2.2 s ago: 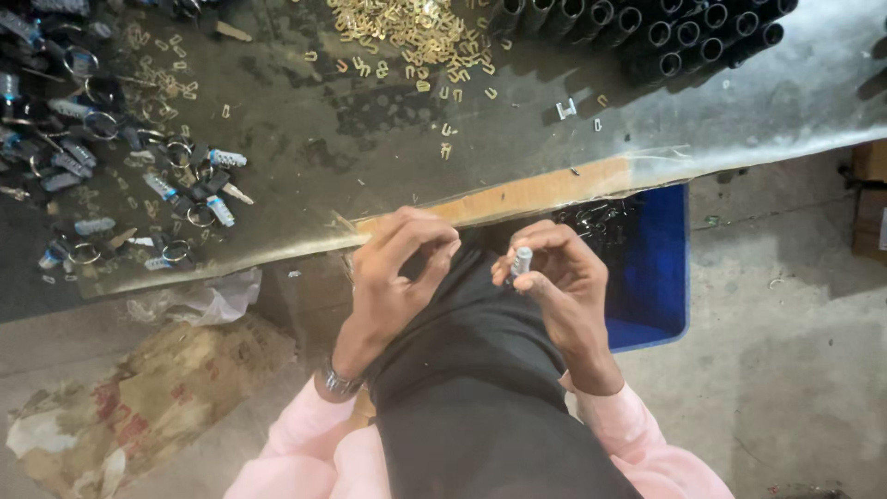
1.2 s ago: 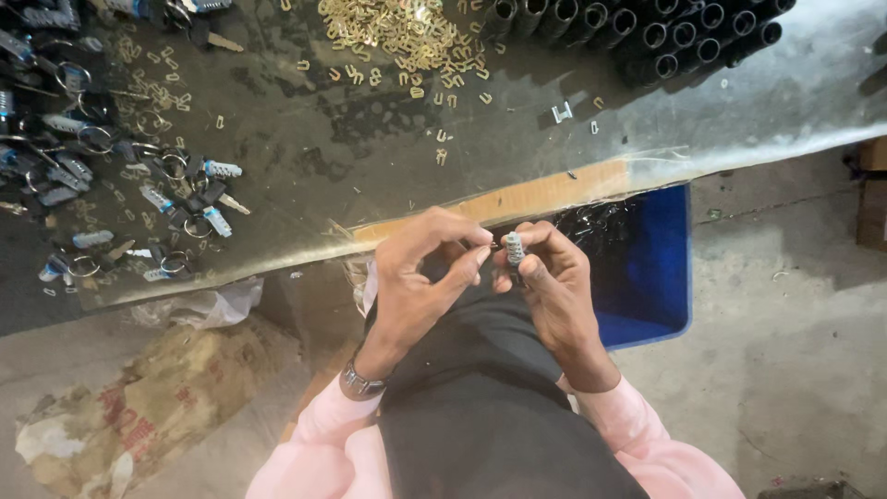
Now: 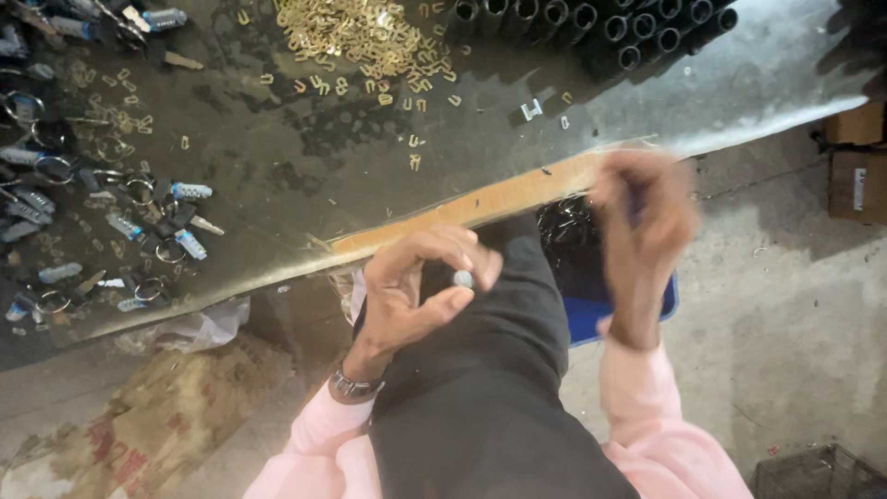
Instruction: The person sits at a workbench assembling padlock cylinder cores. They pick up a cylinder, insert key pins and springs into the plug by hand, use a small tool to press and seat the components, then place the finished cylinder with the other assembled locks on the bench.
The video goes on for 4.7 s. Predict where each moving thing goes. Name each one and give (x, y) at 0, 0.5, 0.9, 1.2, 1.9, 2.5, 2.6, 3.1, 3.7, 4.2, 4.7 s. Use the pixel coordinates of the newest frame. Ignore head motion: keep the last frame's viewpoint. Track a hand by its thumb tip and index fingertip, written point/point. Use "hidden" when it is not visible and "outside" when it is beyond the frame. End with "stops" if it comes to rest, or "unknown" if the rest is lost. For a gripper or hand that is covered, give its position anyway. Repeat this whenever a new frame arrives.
silver lock cylinder with keys: (462, 280) (465, 250) (462, 266) (471, 264) (497, 286) hidden hidden hidden hidden hidden hidden
silver lock cylinder with keys: (188, 191) (188, 191) (188, 191) (188, 191) (188, 191) (190, 185) (198, 173) (483, 262) (503, 281) (482, 262) (408, 262)
black tubular lock housing: (617, 62) (616, 79) (542, 260) (515, 259) (511, 282) hidden hidden hidden hidden hidden hidden
small brass U-shaped clip: hidden hidden hidden hidden hidden hidden (414, 156) (414, 156) (435, 254) (451, 253) (397, 257)
left hand: (471, 292)/(467, 272) (449, 264)/(476, 239) (454, 270)/(468, 274) (454, 269)/(462, 261) (482, 305)/(494, 289) (177, 194)/(188, 173) (183, 188)/(191, 169) (429, 203)/(404, 151) (426, 256)/(420, 248) (440, 263)/(433, 254) (368, 261)/(357, 256)
right hand: (591, 185)/(605, 173) (602, 90)/(632, 76) (582, 249)/(533, 239) (542, 252)/(531, 243) (504, 255)/(515, 277) (563, 233)/(567, 224) (513, 261)/(519, 250) (454, 261)/(444, 261) (490, 283)/(495, 265) (483, 283)/(485, 255) (404, 283)/(414, 258)

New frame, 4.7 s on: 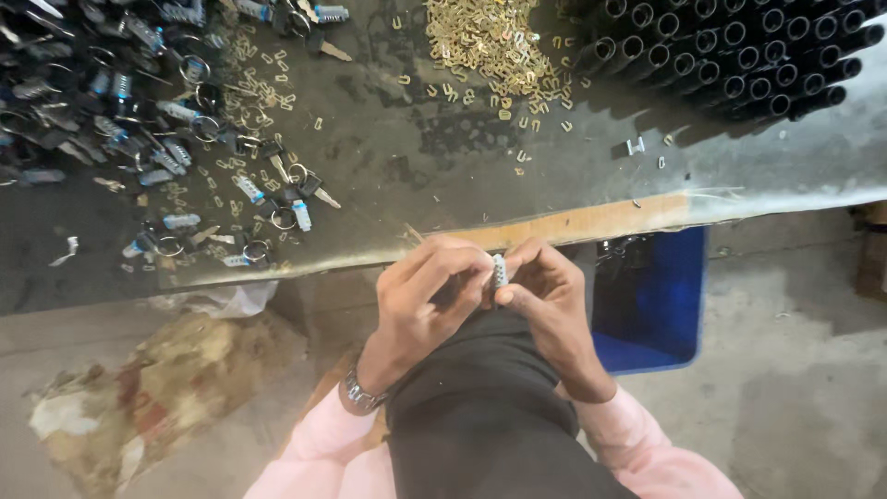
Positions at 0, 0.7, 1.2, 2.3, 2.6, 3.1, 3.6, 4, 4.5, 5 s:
silver lock cylinder with keys: (499, 272) (493, 289) (482, 253) (529, 274) (550, 293) (564, 302) hidden hidden hidden hidden
silver lock cylinder with keys: (301, 212) (301, 212) (301, 212) (301, 212) (301, 212) (301, 212) (301, 212) (334, 196) (542, 241) (578, 276)
black tubular lock housing: (595, 57) (595, 57) (616, 97) (562, 277) (573, 292) (577, 298) hidden hidden hidden hidden
left hand: (482, 264)/(480, 259) (502, 300)/(497, 279) (468, 266)/(487, 240) (519, 277)/(520, 283) (533, 293)/(522, 298) (548, 306)/(553, 299) (326, 204)/(306, 185) (362, 179)/(350, 156) (536, 266)/(535, 239) (544, 268)/(538, 245)
right hand: (496, 290)/(507, 269) (603, 138)/(636, 108) (594, 121)/(626, 94) (585, 252)/(582, 258) (580, 254)/(577, 269) (569, 261)/(571, 281) (676, 265)/(684, 267) (528, 314)/(535, 294) (557, 244)/(557, 213) (573, 287)/(573, 255)

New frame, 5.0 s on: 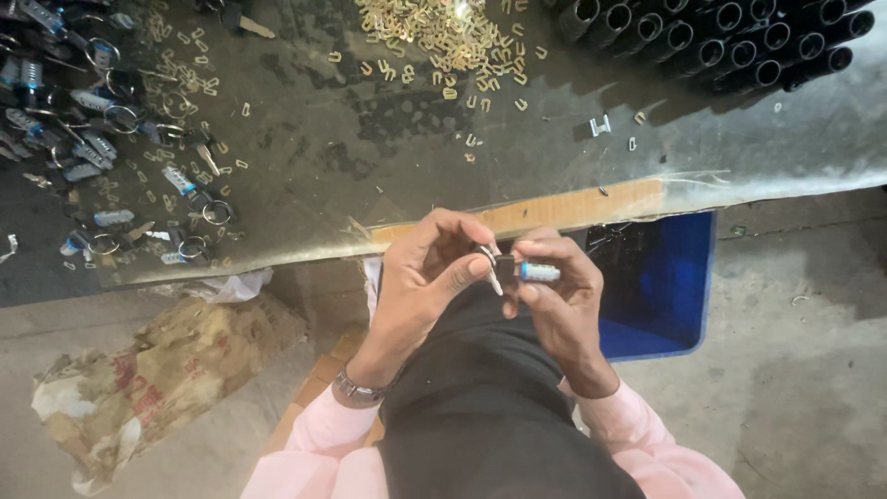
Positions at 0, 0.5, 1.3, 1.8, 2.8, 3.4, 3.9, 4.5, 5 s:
silver lock cylinder with keys: (534, 272) (578, 278) (531, 255) (521, 257) (482, 255) (476, 284) (478, 266) (492, 268) (511, 292)
black tubular lock housing: (699, 60) (699, 60) (699, 60) (699, 60) (717, 63) (586, 237) (539, 244) (528, 269) (524, 282)
small brass U-shaped clip: (471, 140) (475, 139) (507, 254) (509, 251) hidden hidden hidden hidden hidden
left hand: (486, 266)/(482, 240) (501, 237)/(471, 144) (491, 259)/(488, 241) (501, 259)/(499, 241) (469, 268)/(490, 241) (463, 281)/(476, 286) (462, 272)/(475, 276) (477, 274)/(484, 271) (488, 303)/(495, 288)
right hand: (523, 286)/(525, 249) (558, 289)/(577, 261) (531, 274)/(535, 257) (509, 275)/(527, 264) (669, 90)/(730, 63) (578, 263)/(575, 236) (541, 269)/(558, 232) (558, 253)/(556, 243) (525, 259)/(526, 269)

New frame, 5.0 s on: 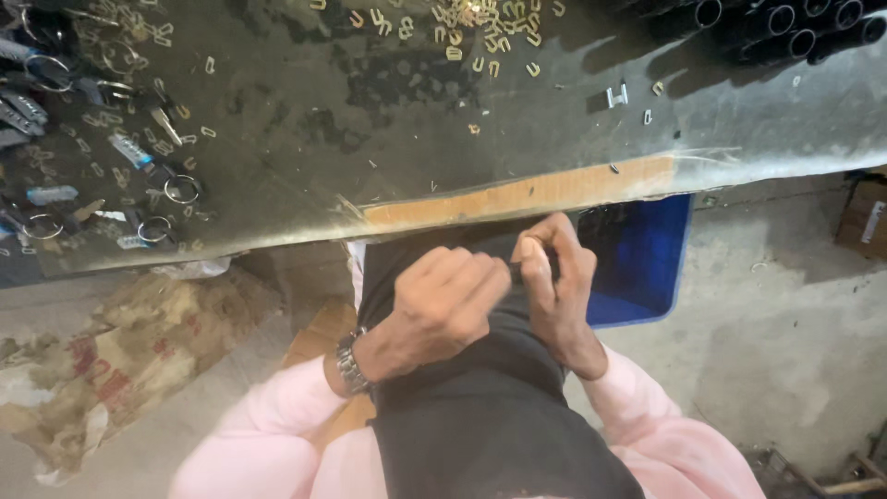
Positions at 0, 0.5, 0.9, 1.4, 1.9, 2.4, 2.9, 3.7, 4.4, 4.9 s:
silver lock cylinder with keys: hidden hidden hidden hidden hidden (210, 84) (531, 251) (557, 196) (525, 219) (515, 219)
small brass U-shaped clip: hidden hidden hidden hidden hidden hidden hidden (477, 205) (484, 210) (509, 212)
left hand: (493, 287)/(502, 271) (142, 134)/(121, 97) (96, 114)/outside (142, 47)/outside outside (226, 94)/(202, 67) (487, 232)/(499, 201) (457, 235)/(473, 207) (470, 210)/(472, 196) (499, 219)/(497, 206)
right hand: (530, 239)/(529, 249) (658, 240)/(669, 243) (560, 252)/(570, 235) (562, 248)/(565, 224) (562, 261)/(561, 234) (520, 272)/(517, 240) (494, 245)/(517, 213) (554, 213)/(537, 186) (532, 237)/(527, 212) (521, 237)/(523, 219)

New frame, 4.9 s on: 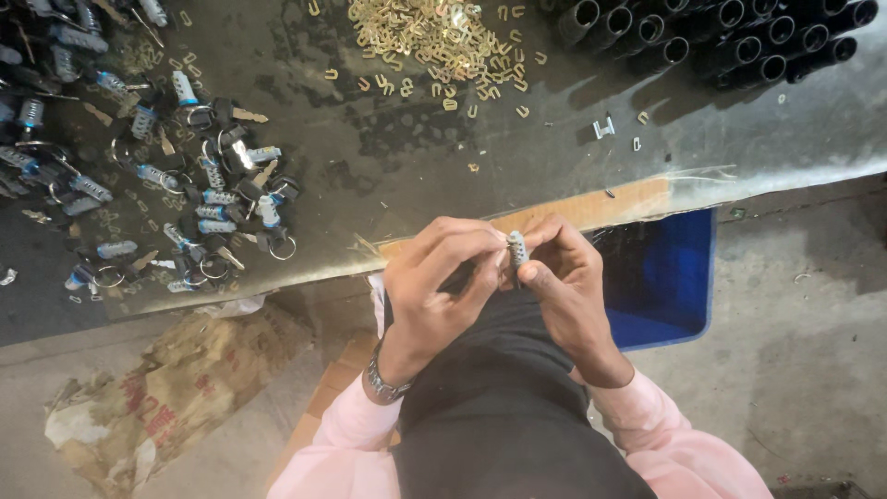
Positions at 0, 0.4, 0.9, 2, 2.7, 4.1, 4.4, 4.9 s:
silver lock cylinder with keys: (517, 249) (520, 262) (510, 292) (510, 274) (528, 310) hidden hidden hidden
silver lock cylinder with keys: (268, 212) (268, 212) (268, 212) (268, 212) (268, 212) (555, 281) (592, 260) (587, 234)
black tubular lock housing: (661, 57) (661, 57) (661, 57) (550, 272) (558, 309) hidden hidden hidden
left hand: (498, 251)/(494, 240) (503, 267)/(503, 247) (516, 304)/(516, 279) (495, 281)/(486, 268) (491, 321)/(493, 291) (539, 257)/(512, 166) (505, 260)/(479, 207) (474, 269)/(479, 254)
right hand: (523, 266)/(525, 248) (514, 283)/(531, 267) (658, 106)/(707, 73) (574, 255)/(559, 256) (582, 279)/(572, 283) (540, 286)/(557, 256) (574, 264)/(601, 238) (597, 241)/(570, 213)

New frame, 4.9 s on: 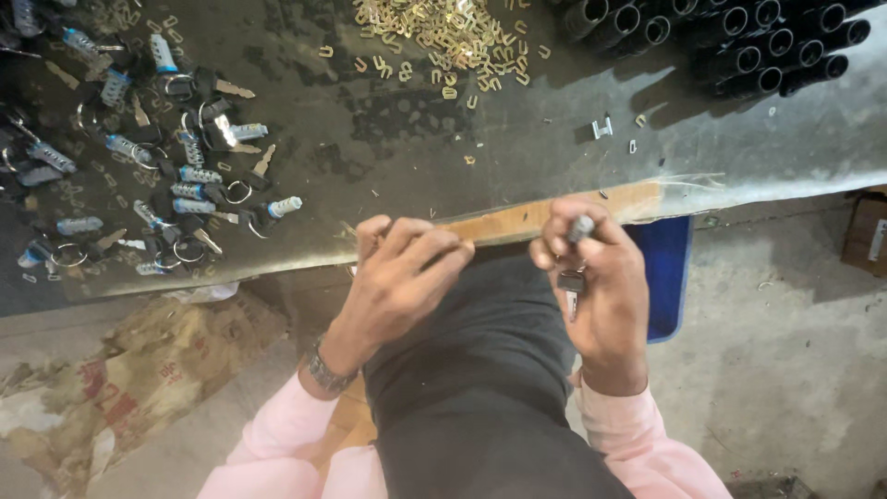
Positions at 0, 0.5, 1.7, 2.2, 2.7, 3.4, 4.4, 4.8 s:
silver lock cylinder with keys: (579, 233) (525, 248) (473, 291) (442, 236) (478, 263) (506, 277) hidden hidden
silver lock cylinder with keys: (283, 208) (283, 208) (283, 208) (283, 208) (283, 208) (283, 208) (312, 207) (565, 251)
black tubular lock housing: (644, 37) (644, 37) (644, 37) (646, 60) (599, 245) (538, 280) hidden hidden
small brass U-shaped clip: (470, 245) (509, 249) hidden hidden hidden hidden hidden hidden
left hand: (463, 263)/(468, 248) (496, 257)/(494, 245) (486, 304)/(480, 273) (424, 248)/(456, 227) (464, 283)/(474, 267) (479, 281)/(475, 267) (331, 212)/(314, 193) (433, 144)/(462, 66)
right hand: (590, 241)/(564, 211) (523, 271)/(535, 244) (647, 124)/(677, 93) (649, 90)/(687, 57) (625, 272)/(612, 221) (559, 249)/(546, 263) (557, 289)/(573, 257) (553, 254)/(531, 256)

